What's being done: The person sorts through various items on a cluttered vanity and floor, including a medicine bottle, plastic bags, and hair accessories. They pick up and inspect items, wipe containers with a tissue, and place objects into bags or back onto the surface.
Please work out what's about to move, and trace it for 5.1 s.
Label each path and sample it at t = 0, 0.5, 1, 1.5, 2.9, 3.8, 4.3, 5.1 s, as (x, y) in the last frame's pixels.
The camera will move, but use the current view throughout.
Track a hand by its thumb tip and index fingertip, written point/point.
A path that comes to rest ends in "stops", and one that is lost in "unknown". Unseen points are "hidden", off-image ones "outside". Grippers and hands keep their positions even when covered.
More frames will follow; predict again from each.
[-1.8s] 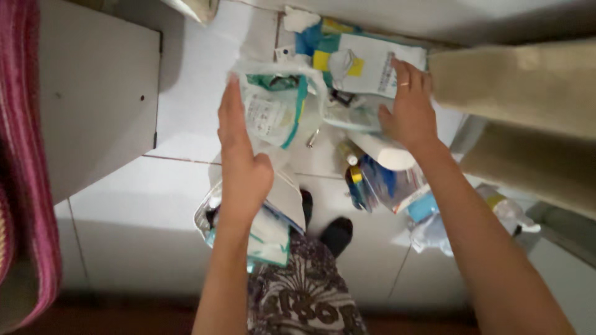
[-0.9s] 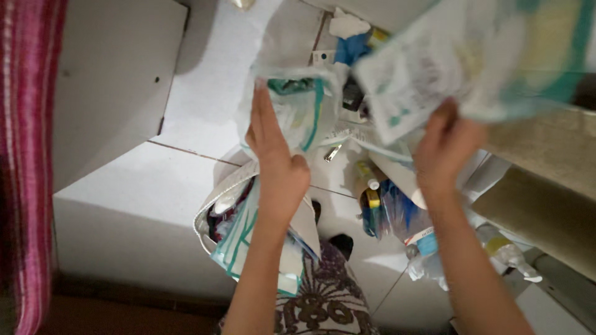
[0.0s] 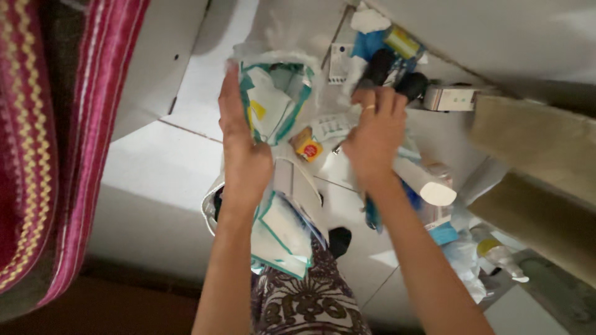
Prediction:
clear plastic bag: (277, 96) (284, 108) (295, 102) (263, 87) (252, 88) (261, 92) (421, 89) outside
white and teal mask packet: (273, 100) (278, 113) hidden hidden hidden hidden hidden hidden
white and teal mask packet: (346, 128) (368, 79) (289, 134) (251, 102) (250, 95) hidden hidden outside
left hand: (259, 142)/(235, 62) (263, 148)/(243, 82) (284, 148)/(257, 79) (241, 141)/(225, 67) (239, 127)/(224, 60) (287, 157)/(312, 71) (355, 162)/(420, 4) outside
right hand: (357, 133)/(353, 108) (411, 100)/(403, 55) (309, 124)/(291, 109) (267, 112)/(258, 83) (315, 104)/(305, 90) (296, 112)/(299, 108) (408, 153)/(408, 103) outside

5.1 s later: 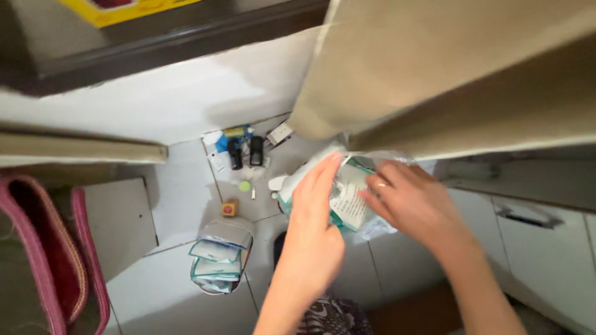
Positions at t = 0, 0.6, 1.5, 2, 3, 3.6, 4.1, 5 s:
clear plastic bag: (345, 191) outside outside outside (361, 173) (205, 135) (216, 124) (222, 116)
white and teal mask packet: (349, 194) outside outside outside hidden hidden hidden hidden
left hand: (320, 227)/(337, 159) (562, 205)/outside outside outside (288, 163)/(264, 137) (226, 149)/(182, 127) (241, 140)/(210, 116) (250, 116)/(227, 97)
right hand: (364, 197)/(371, 183) outside outside outside (410, 179)/(405, 169) (282, 123)/(271, 120) (277, 116)/(277, 110) (284, 113)/(283, 108)

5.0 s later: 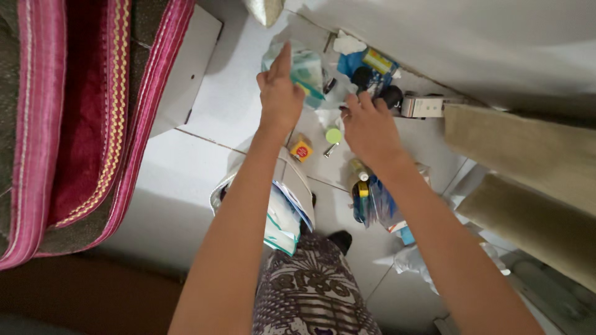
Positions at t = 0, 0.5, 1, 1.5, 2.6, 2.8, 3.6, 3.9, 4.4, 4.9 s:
clear plastic bag: (300, 73) outside outside outside hidden hidden hidden hidden hidden hidden
left hand: (294, 89)/(288, 41) (350, 104)/(345, 104) unknown
right hand: (348, 122)/(350, 115) (407, 111)/(414, 126) unknown

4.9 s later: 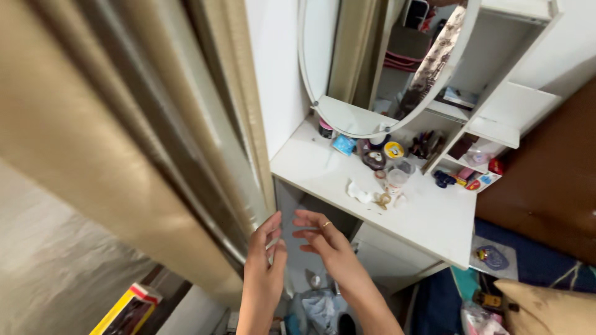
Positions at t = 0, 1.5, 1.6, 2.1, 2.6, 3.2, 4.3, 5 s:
cotton bud tub with pale lid: (396, 180) (396, 180) (396, 180) (415, 185) (430, 181) (459, 190) (453, 177) (453, 177)
clear tub with dark contents: (404, 167) (404, 167) (404, 167) (419, 172) (441, 174) (459, 178) (458, 164) (458, 164)
small red tape roll: (380, 174) (380, 174) (380, 174) (380, 174) (380, 174) (380, 174) (398, 186) (432, 176)
left hand: (280, 243)/(276, 217) (434, 156)/(432, 139) (431, 159)/(431, 141) (429, 174)/(418, 151) (443, 170)/(434, 149) (464, 189)/(454, 165) (406, 163)/(405, 158) (441, 135)/(431, 121)
right hand: (311, 232)/(299, 214) (444, 169)/(436, 162) (450, 170)/(443, 160) (433, 163)/(427, 138) (441, 164)/(448, 142) (460, 172)/(461, 160) (421, 170)/(421, 165) (442, 149)/(437, 150)

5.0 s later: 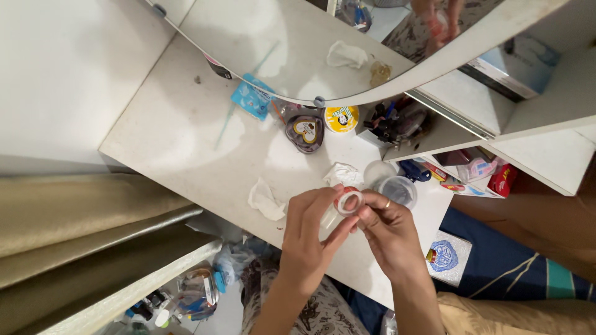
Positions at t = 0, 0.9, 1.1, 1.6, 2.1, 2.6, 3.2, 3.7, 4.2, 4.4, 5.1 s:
small red tape roll: (349, 201) (311, 196) (309, 197) (330, 197) (370, 223) (380, 230) (336, 222) (223, 279) outside outside outside
crumpled white tissue: (342, 175) (342, 175) (341, 178) (352, 188) (406, 209) (430, 224) (322, 219) (153, 329) outside outside outside
left hand: (355, 216)/(335, 189) (318, 200)/(306, 190) (305, 198)/(306, 197) (337, 216)/(328, 211) (380, 263)/(368, 248) (372, 272)/(375, 249) (281, 295)/(277, 273) outside outside outside outside
right hand: (363, 210)/(354, 202) (355, 197)/(355, 186) (350, 195)/(349, 188) (360, 197)/(367, 189) (419, 234)/(420, 223) (447, 255)/(444, 240) (339, 245)/(337, 230) outside outside outside outside

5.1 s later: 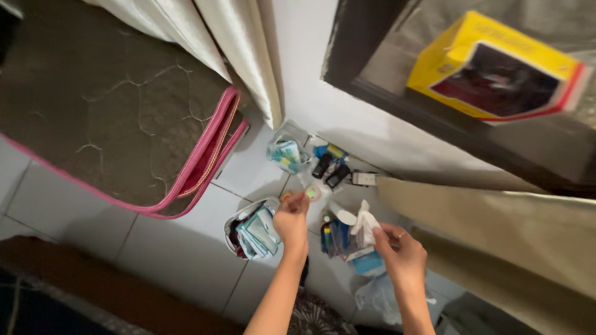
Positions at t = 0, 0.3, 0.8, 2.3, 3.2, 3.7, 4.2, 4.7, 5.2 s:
crumpled white tissue: (364, 224) (351, 207) (346, 222) outside outside outside outside outside outside
left hand: (305, 198)/(303, 196) (297, 169)/(287, 171) (334, 216)/(332, 195) outside outside outside outside outside outside
right hand: (377, 232)/(380, 228) (363, 212)/(366, 209) (359, 219)/(357, 217) outside outside outside outside outside outside

